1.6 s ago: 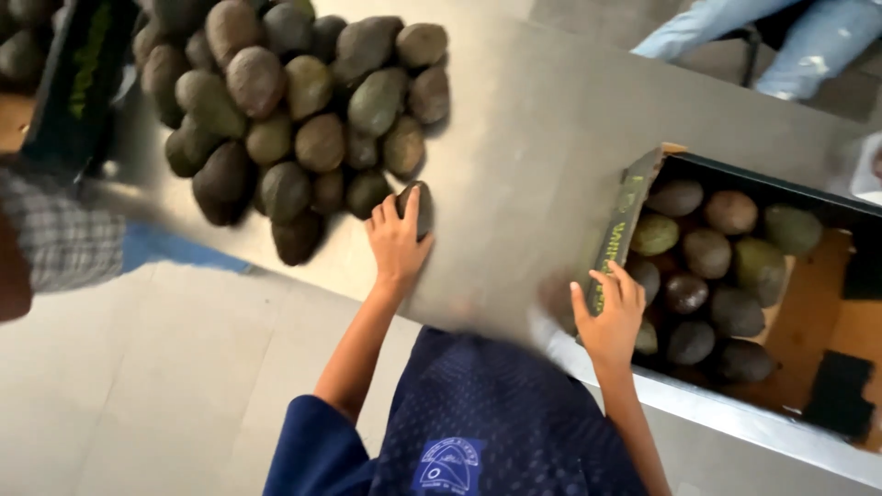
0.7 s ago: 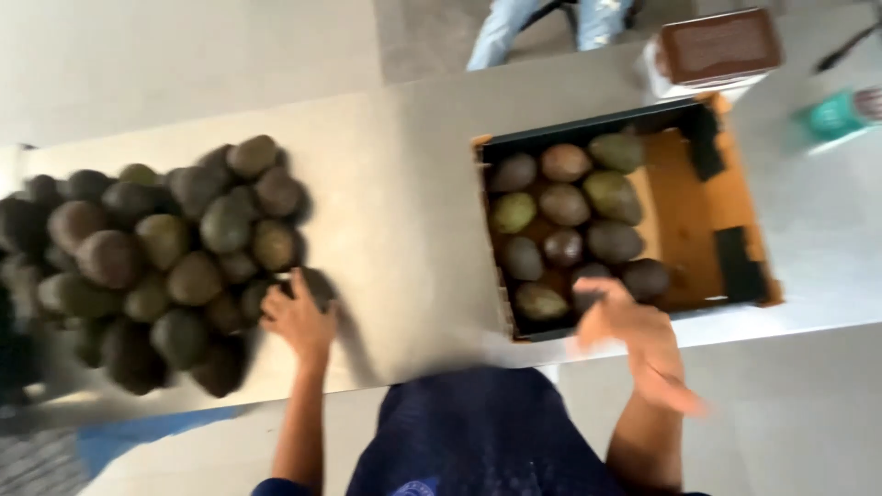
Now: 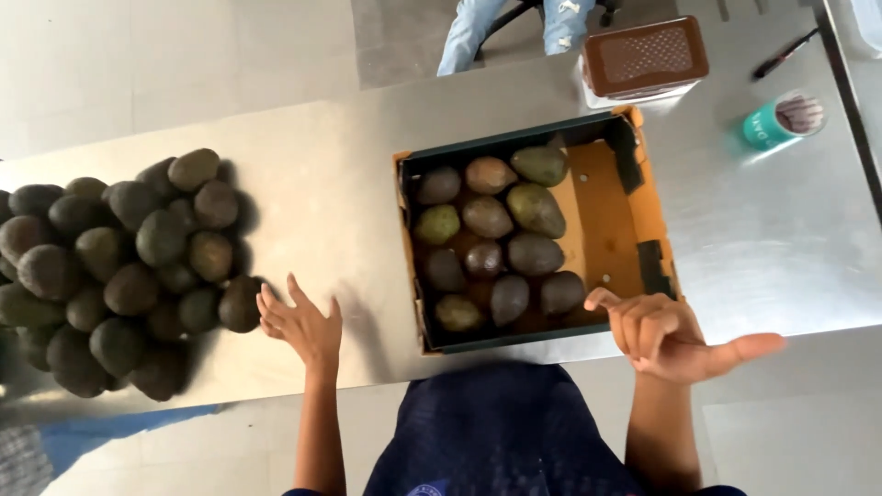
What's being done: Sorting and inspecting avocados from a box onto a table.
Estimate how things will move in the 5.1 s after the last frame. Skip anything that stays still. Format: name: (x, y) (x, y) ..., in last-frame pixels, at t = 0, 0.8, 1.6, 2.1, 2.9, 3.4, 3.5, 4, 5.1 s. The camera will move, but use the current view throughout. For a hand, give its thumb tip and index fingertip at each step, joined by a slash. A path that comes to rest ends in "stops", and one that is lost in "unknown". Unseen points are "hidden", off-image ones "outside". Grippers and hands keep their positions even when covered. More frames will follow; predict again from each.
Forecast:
dark grey-brown avocado: (562, 292) (540, 289) (532, 293) (557, 285) (384, 345) (248, 328) (170, 318) (76, 253) (81, 250)
left hand: (332, 300)/(286, 278) (413, 274)/(396, 256) (346, 302)/(384, 260) (483, 324)/(465, 291) (397, 372)/(374, 315) (277, 338)/(241, 309) (208, 318)/(155, 302) (112, 251)/(59, 247) (223, 257)/(198, 243)
right hand: (789, 346)/(656, 361) (543, 303)/(557, 268) (520, 313)/(543, 266) (538, 304)/(565, 268) (384, 349)/(399, 314) (365, 343)/(372, 309) (370, 336)/(378, 303) (364, 324)/(376, 298) (392, 309)/(405, 289)

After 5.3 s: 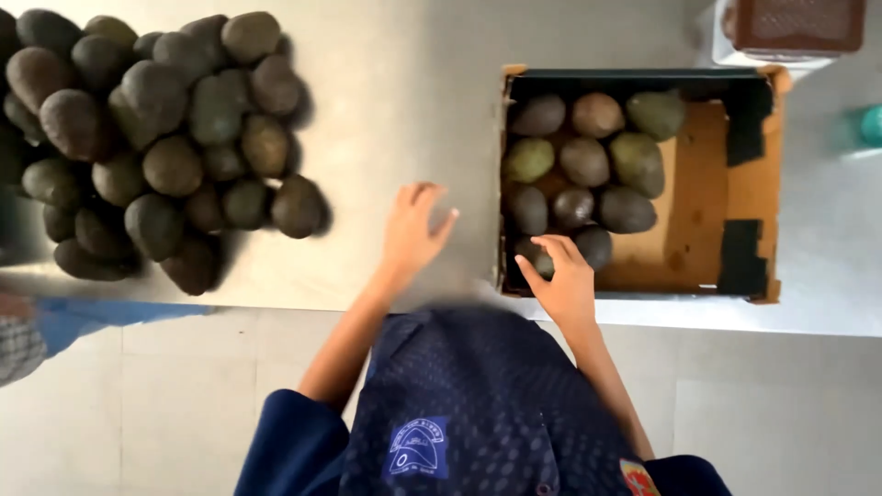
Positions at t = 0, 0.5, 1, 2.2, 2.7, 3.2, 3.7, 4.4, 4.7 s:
dark purple-black avocado: (594, 248) (594, 248) (574, 253) (474, 268) (206, 276) outside (26, 147) (49, 133) (49, 133)
left hand: (451, 211)/(440, 187) (529, 243)/(523, 221) (580, 266)/(562, 243) (482, 293)/(460, 253) (226, 285)/(201, 256) (41, 158)/outside (56, 147)/outside (399, 255)/(390, 238) (479, 253)/(476, 239)
right hand: (521, 257)/(537, 239) (606, 260)/(623, 250) (586, 277)/(593, 250) (487, 286)/(485, 237) (346, 306)/(340, 270) (340, 292)/(341, 270) (336, 279)/(337, 263) (435, 231)/(439, 218) (590, 228)/(599, 222)

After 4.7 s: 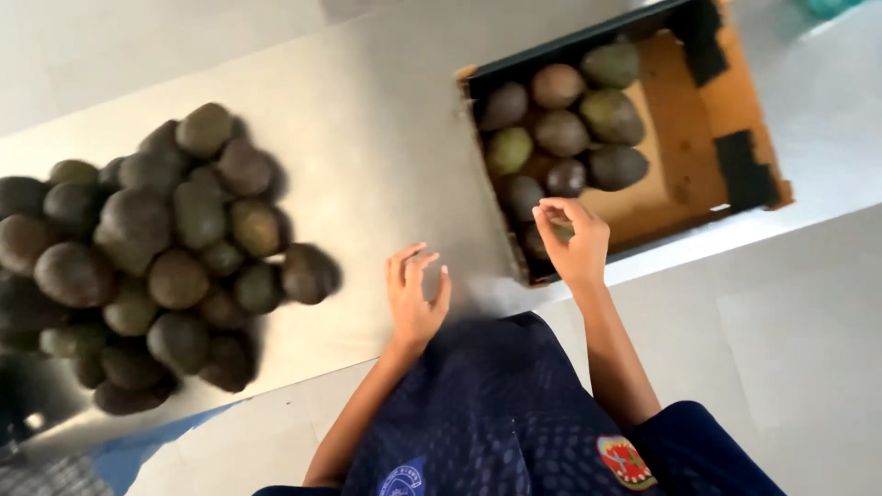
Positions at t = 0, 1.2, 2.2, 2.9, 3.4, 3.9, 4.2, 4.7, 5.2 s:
glossy dark brown avocado: (565, 178) (565, 178) (544, 191) (558, 229) (493, 261) (306, 308) (52, 415) (23, 372) (10, 373)
large dark green avocado: (616, 167) (591, 184) (605, 202) (648, 197) stops
left hand: (440, 268)/(432, 257) (529, 231)/(528, 218) (544, 222)/(556, 176) (559, 256)/(542, 209) (507, 299)/(456, 245) (332, 320)/(286, 303) (88, 388)/(37, 418) (51, 352)/(12, 389) (42, 358)/outside
right hand: (536, 211)/(542, 203) (586, 210)/(600, 160) (592, 205)/(622, 193) (570, 235)/(555, 214) (523, 271)/(505, 246) (390, 300)/(377, 254) (384, 275)/(380, 240) (397, 261)/(398, 242) (400, 265)/(399, 250)

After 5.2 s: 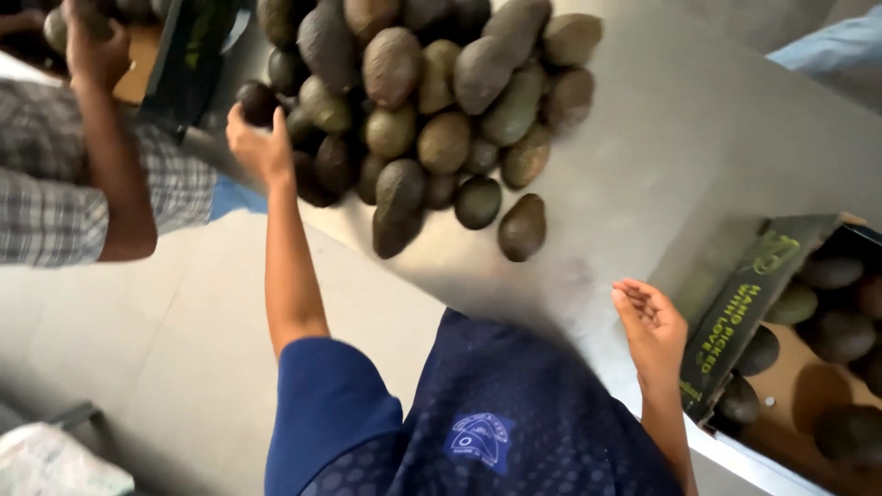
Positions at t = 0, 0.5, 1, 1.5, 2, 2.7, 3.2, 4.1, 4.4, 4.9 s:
glossy dark brown avocado: (255, 102) (291, 138) (291, 138) hidden hidden hidden hidden hidden hidden hidden
large dark green avocado: (849, 434) (849, 434) (849, 434) outside (878, 423) (816, 388) outside (864, 401) (845, 426) (843, 447)
left hand: (280, 110)/(238, 103) (503, 187)/(497, 186) (802, 396)/(812, 384) (821, 404)/(835, 387) (826, 393)/(839, 378) (819, 384)/(838, 372) (798, 370)/(845, 356) (864, 433)/(846, 373) (872, 468)/(857, 405) (821, 464)/(841, 420)
right hand: (620, 296)/(627, 282) (746, 367)/(756, 356) (859, 454)/(879, 453) (878, 458)/outside outside (778, 396)/(841, 371) outside outside outside/(834, 395) outside

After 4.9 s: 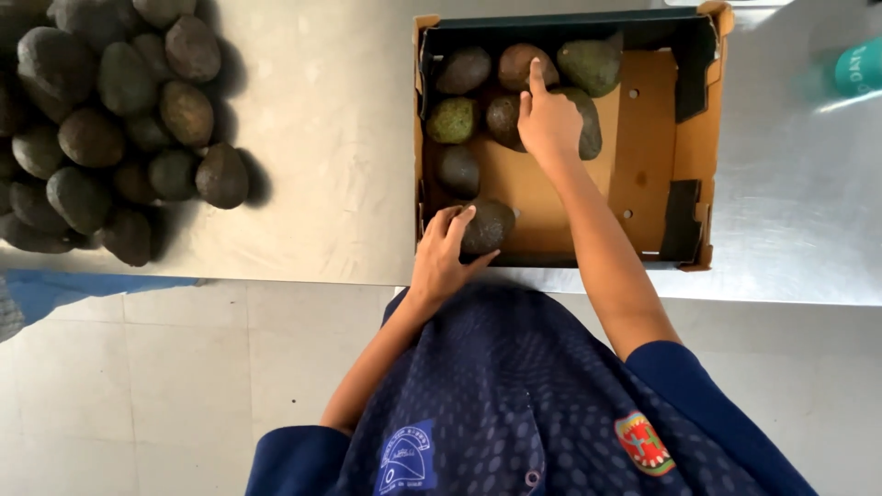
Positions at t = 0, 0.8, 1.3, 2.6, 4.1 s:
large dark green avocado: (485, 226) (481, 220) (517, 213) (367, 207) (192, 235)
left hand: (492, 250)/(470, 204) (493, 241)/(463, 197) (473, 233)/(479, 225) (340, 207)/(373, 191) (207, 237)/(150, 231)
right hand: (523, 96)/(535, 58) (528, 111)/(531, 83) (558, 192)/(508, 175) (524, 184)/(512, 170) (435, 186)/(467, 161)

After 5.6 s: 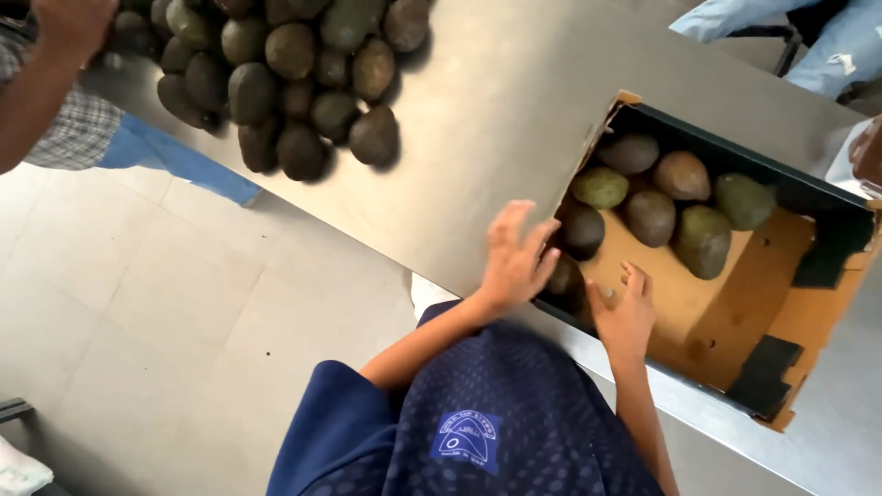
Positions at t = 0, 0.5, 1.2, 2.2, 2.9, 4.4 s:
slender olive-green avocado: (562, 276) (562, 276) (567, 290) (609, 277) (413, 220) (361, 167)
left hand: (552, 248)/(548, 217) (584, 275)/(585, 257) (560, 298)/(568, 258) (614, 301)/(599, 254) (393, 217)/(412, 202) (383, 181)/(329, 160)
right hand: (591, 282)/(627, 263) (602, 295)/(616, 284) (594, 295)/(608, 286) (636, 285)/(635, 272) (630, 283)/(629, 276) (659, 296)/(666, 304)

